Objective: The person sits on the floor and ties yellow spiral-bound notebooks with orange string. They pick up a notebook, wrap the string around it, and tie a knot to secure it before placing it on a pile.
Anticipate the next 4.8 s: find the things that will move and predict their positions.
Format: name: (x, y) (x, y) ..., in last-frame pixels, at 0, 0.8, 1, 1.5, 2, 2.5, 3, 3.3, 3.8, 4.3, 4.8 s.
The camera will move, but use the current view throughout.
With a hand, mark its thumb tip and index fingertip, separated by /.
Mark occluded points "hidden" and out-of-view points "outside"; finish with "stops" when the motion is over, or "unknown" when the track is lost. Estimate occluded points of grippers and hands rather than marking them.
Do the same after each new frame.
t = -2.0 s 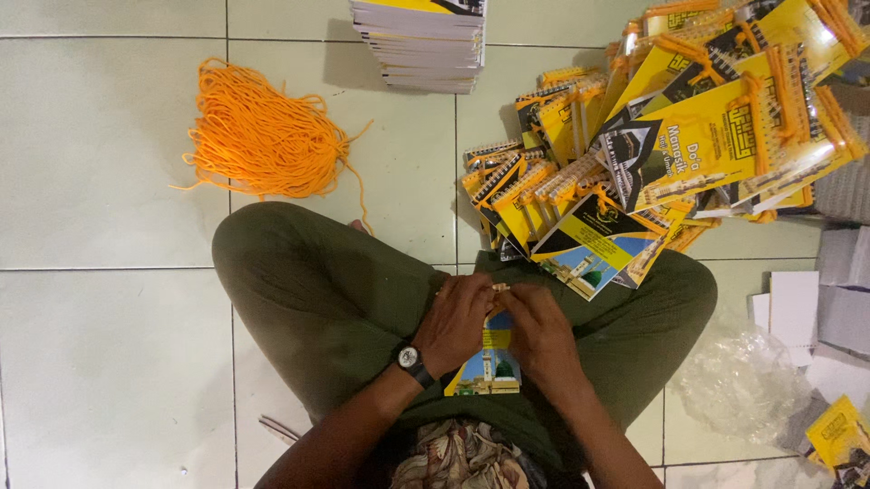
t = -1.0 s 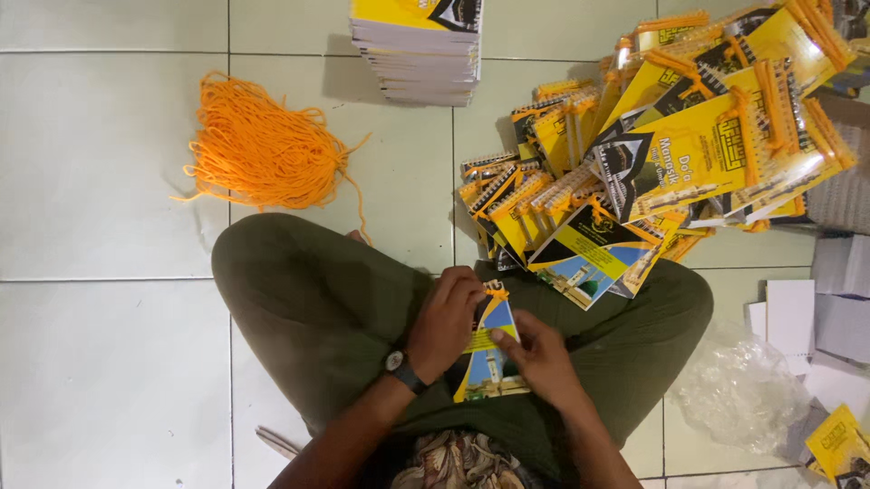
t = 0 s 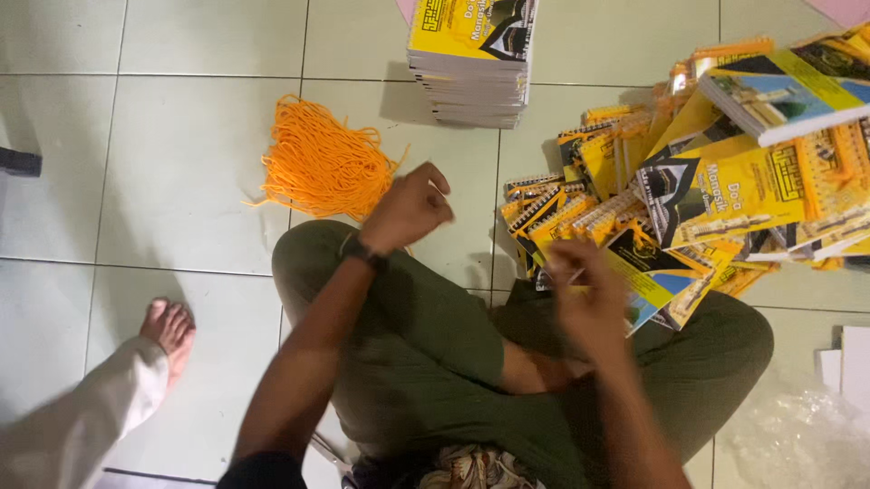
spiral notebook with blue mosque cover: (795, 86) (608, 62) stops
yellow spiral notebook: (470, 24) (470, 24) (470, 24) (448, 31) (431, 210) (480, 349) (493, 351) (493, 349) (491, 346) (494, 344) (499, 344)
length of orange string: hidden (621, 341) (623, 325) (682, 345) (649, 379) (556, 311) (553, 298) (554, 314) (545, 331) (544, 325) (629, 349)
left hand: (443, 215)/(444, 197) (459, 257)/(468, 258) (455, 149)/(445, 155) (402, 45)/(378, 34) (398, 178)/(401, 167) (457, 305)/(467, 282) (467, 299)/(476, 288) (464, 304)/(472, 262) (466, 303)/(473, 281) (476, 309)/(484, 302) (487, 318)/(493, 300)
right hand: (562, 259)/(563, 237) (769, 419)/(743, 402) (769, 400)/(730, 389) outside (786, 389)/(790, 373) (589, 307)/(582, 304) (584, 306)/(578, 304) (590, 321)/(581, 320) (587, 329)/(564, 332) (562, 335)/(549, 326) (514, 366)/(551, 285)

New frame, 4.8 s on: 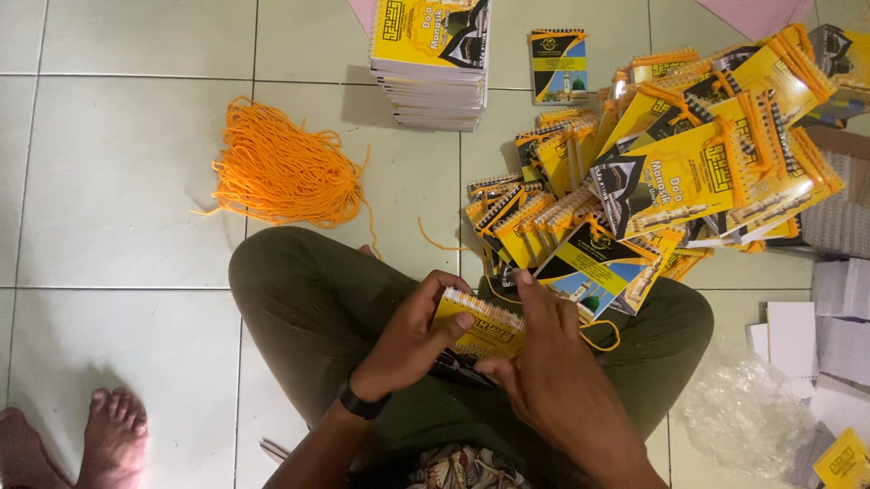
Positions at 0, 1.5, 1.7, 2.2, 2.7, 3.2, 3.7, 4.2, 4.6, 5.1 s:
yellow spiral notebook: (478, 337) (459, 315) (453, 273) (401, 213) (425, 231) stops
length of orange string: (598, 333) (599, 331) (431, 216) (636, 325) (481, 202) (488, 262) (484, 273) (478, 274) (494, 271) (494, 284)
left hand: (467, 312)/(470, 295) (423, 242)/(449, 241) (370, 183)/(396, 199) (336, 151)/(363, 164) (455, 184)/(482, 194) (494, 249)/(509, 261) (475, 240)/(488, 243) (464, 228)/(476, 237) (501, 281)/(499, 290) (496, 295)/(502, 300)
right hand: (493, 358)/(523, 277) (497, 292)/(502, 267) (500, 247)/(498, 226) (693, 375)/(690, 345) (594, 279)/(602, 282) (500, 264)/(501, 265) (501, 296)/(500, 299) (496, 309)/(499, 306) (498, 278)/(501, 267) (501, 280)/(497, 281)

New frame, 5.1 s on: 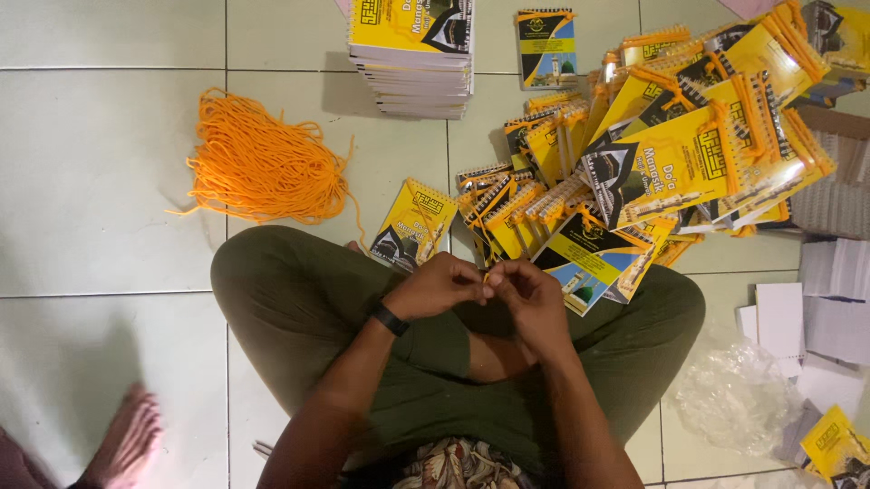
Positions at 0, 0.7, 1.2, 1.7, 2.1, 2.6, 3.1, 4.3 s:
length of orange string: (485, 278) (489, 266) (484, 272) (478, 260) (488, 263) (481, 276) (483, 282) (489, 311)
left hand: (488, 289)/(494, 294) (485, 271)/(480, 264) (481, 277)/(485, 282) (474, 256)/(477, 246) (482, 263)/(488, 248) (476, 281)/(481, 272) (486, 287)/(478, 274) (433, 282)/(435, 270)
right hand: (492, 275)/(488, 275) (496, 261)/(500, 256) (492, 284)/(493, 284) (491, 256)/(483, 260) (493, 259)/(486, 257) (487, 274)/(476, 275) (484, 284)/(485, 285) (516, 318)/(509, 326)

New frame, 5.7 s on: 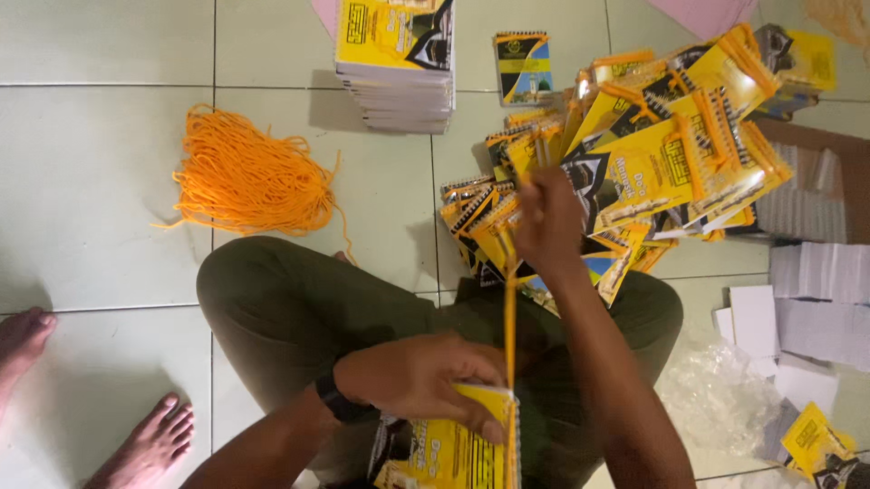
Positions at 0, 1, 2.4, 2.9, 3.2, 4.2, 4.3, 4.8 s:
yellow spiral notebook: (446, 441) (443, 368) (420, 344) (431, 335) (444, 338) (466, 345) (473, 333) (775, 106)
length of orange string: (511, 319) (485, 312) (422, 297) (435, 281) (435, 290) (492, 284) (490, 272) (868, 77)
left hand: (498, 420)/(510, 403) (465, 331)/(434, 307) (405, 317)/(415, 301) (420, 292)/(434, 288) (437, 286)/(451, 277) (459, 288)/(468, 285) (453, 281)/(460, 275) (356, 227)/(340, 216)
right hand: (544, 180)/(536, 188) (472, 243)/(480, 257) (426, 302)/(424, 296) (450, 294)/(445, 284) (476, 282)/(455, 278) (499, 296)/(527, 267) (501, 304)/(515, 272) (772, 135)/(830, 160)

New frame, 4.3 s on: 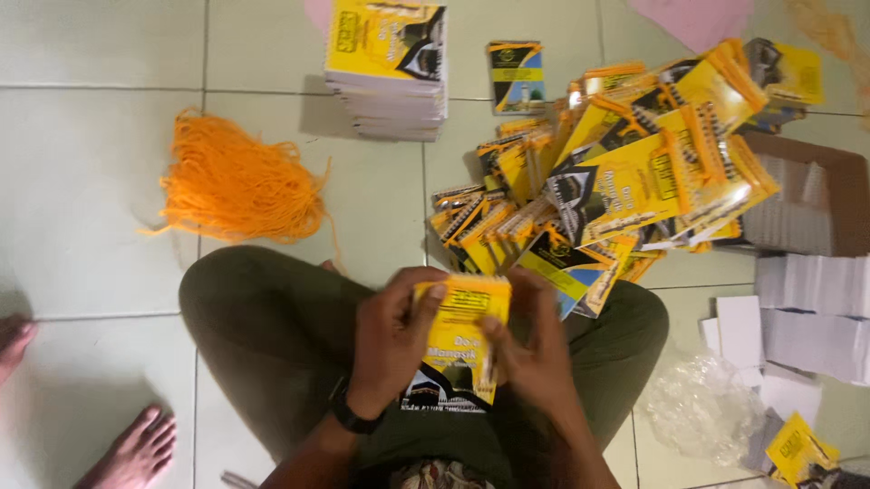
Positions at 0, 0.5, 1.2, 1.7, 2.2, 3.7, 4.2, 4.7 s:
yellow spiral notebook: (459, 342) (764, 118) (716, 109) stops
yellow spiral notebook: (386, 39) (386, 39) (386, 39) (386, 39) (386, 39) (270, 76) (447, 361) (447, 360)
length of orange string: (476, 283) (853, 92) (750, 105) stops
length of orange string: hidden (339, 245) (342, 256) (408, 270) (520, 332) (516, 305) (495, 317) (490, 307)
left hand: (440, 289)/(448, 283) (347, 230)/(331, 219) (367, 222)/(372, 208) (368, 189)/(374, 156) (510, 305)/(521, 308) (222, 74)/(239, 78) (415, 326)/(402, 306) (425, 324)/(440, 310)
right hand: (488, 312)/(503, 280) (759, 146)/(815, 172) (517, 236)/(523, 211) (447, 288)/(446, 245) (568, 337)/(565, 321) (607, 319)/(602, 310) (533, 336)/(532, 329) (509, 342)/(506, 341)

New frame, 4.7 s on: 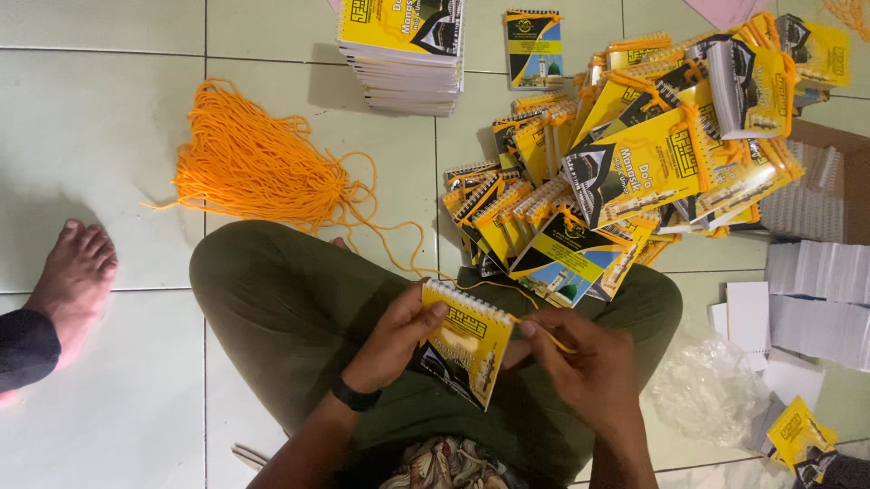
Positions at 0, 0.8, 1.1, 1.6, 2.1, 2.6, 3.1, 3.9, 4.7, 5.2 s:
yellow spiral notebook: (462, 344) (464, 347) (460, 350) (453, 356) (439, 318) (448, 298) (433, 276) stops
length of orange string: (510, 292) (467, 284) (463, 284) (429, 275) (512, 280) (559, 252) (468, 280) (451, 287) (460, 289) (460, 305)
left hand: (441, 308)/(455, 294) (450, 322)/(447, 289) (459, 325)/(469, 305) (423, 285)/(450, 291) (322, 193)/(351, 207) (450, 249)/(467, 249) (463, 265)/(474, 265) (439, 268)/(455, 262) (450, 275)/(462, 276) (437, 272)/(444, 282)
right hand: (529, 328)/(525, 326) (467, 366)/(509, 283) (462, 364)/(485, 289) (473, 332)/(471, 283) (643, 308)/(629, 282) (701, 250)/(704, 229) (480, 277)/(486, 228) (472, 297)/(470, 302) (467, 303)/(464, 311) (476, 332)/(473, 335)

